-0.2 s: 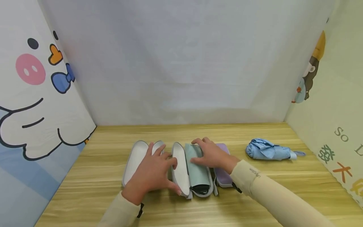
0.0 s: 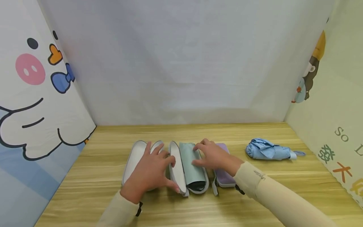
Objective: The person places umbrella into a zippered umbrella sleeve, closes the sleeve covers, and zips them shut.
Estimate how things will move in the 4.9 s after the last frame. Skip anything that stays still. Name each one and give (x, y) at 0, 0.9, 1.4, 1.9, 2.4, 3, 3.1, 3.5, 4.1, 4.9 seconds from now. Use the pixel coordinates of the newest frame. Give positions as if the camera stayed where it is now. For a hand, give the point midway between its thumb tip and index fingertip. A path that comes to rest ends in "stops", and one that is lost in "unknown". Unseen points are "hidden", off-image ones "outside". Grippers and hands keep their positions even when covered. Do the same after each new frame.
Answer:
mint green zippered case: (189, 170) (188, 167) (190, 167) (191, 168) (190, 168) (190, 166) (189, 164) (187, 162) (199, 146) (194, 137)
left hand: (174, 175) (183, 160) (189, 158) (187, 155) (187, 164) (192, 165) (191, 164) (188, 159) (190, 148) (192, 138)
right hand: (190, 153) (196, 153) (197, 155) (191, 159) (194, 162) (203, 149) (204, 147) (207, 143) (211, 140) (212, 135)

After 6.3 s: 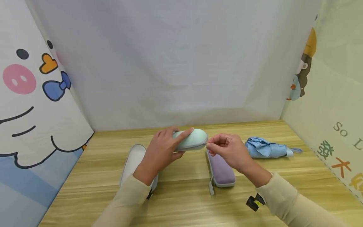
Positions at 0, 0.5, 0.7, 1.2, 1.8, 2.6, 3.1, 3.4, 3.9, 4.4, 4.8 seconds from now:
mint green zippered case: (184, 139) (180, 139) (178, 141) (176, 139) (184, 137) (195, 141) (192, 138) (191, 140) (185, 134) (183, 137) (183, 138)
right hand: (203, 144) (188, 148) (187, 148) (195, 141) (197, 135) (201, 134) (203, 132) (203, 133) (199, 138) (199, 142) (204, 139)

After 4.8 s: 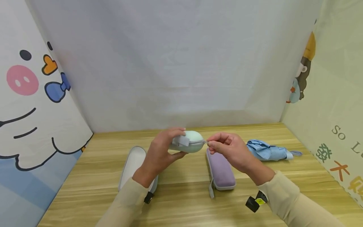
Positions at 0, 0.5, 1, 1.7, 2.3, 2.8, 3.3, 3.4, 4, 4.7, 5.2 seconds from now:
mint green zippered case: (183, 141) (181, 139) (180, 139) (182, 138) (190, 138) (193, 135) (191, 138) (191, 140) (183, 154) (185, 150) (190, 137)
left hand: (183, 142) (184, 146) (185, 139) (188, 140) (193, 143) (186, 141) (182, 137) (183, 136) (185, 150) (188, 142) (193, 144)
right hand: (205, 142) (208, 139) (209, 139) (194, 140) (194, 139) (199, 137) (200, 141) (199, 143) (196, 150) (199, 143) (204, 136)

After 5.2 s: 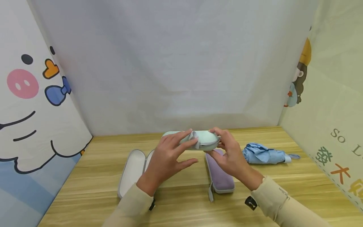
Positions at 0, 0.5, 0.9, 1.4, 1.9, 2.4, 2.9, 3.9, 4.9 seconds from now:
mint green zippered case: (191, 141) (188, 140) (182, 138) (182, 139) (180, 139) (179, 140) (188, 147) (182, 168) (180, 172)
left hand: (193, 148) (188, 141) (184, 140) (185, 140) (187, 139) (187, 140) (185, 148) (161, 144) (144, 147)
right hand: (204, 140) (204, 139) (208, 138) (210, 137) (203, 142) (203, 137) (193, 149) (181, 179) (245, 151)

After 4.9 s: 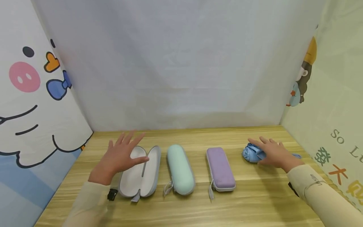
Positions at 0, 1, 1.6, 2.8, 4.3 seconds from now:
blue folded umbrella: (267, 154) (213, 136) (166, 148) (150, 170) (155, 172)
light blue zippered case: (140, 172) (140, 172) (140, 172) (140, 172) (150, 170)
left hand: (146, 144) (141, 147) (132, 148) (133, 156) (147, 153)
right hand: (246, 150) (200, 139) (159, 153) (145, 174) (220, 138)

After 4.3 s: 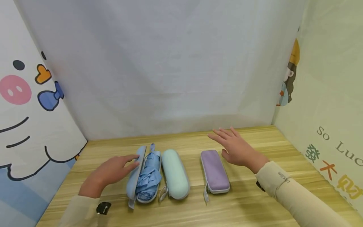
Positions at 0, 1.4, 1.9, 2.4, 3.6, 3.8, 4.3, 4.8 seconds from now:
light blue zippered case: (143, 175) (135, 170) (132, 169) (130, 168) (169, 143) (172, 142) (170, 140) (174, 142)
left hand: (140, 158) (143, 163) (143, 164) (140, 158) (177, 141) (179, 140) (177, 140) (182, 143)
right hand: (212, 140) (215, 144) (215, 144) (211, 144) (198, 141) (200, 139) (200, 135) (198, 132)

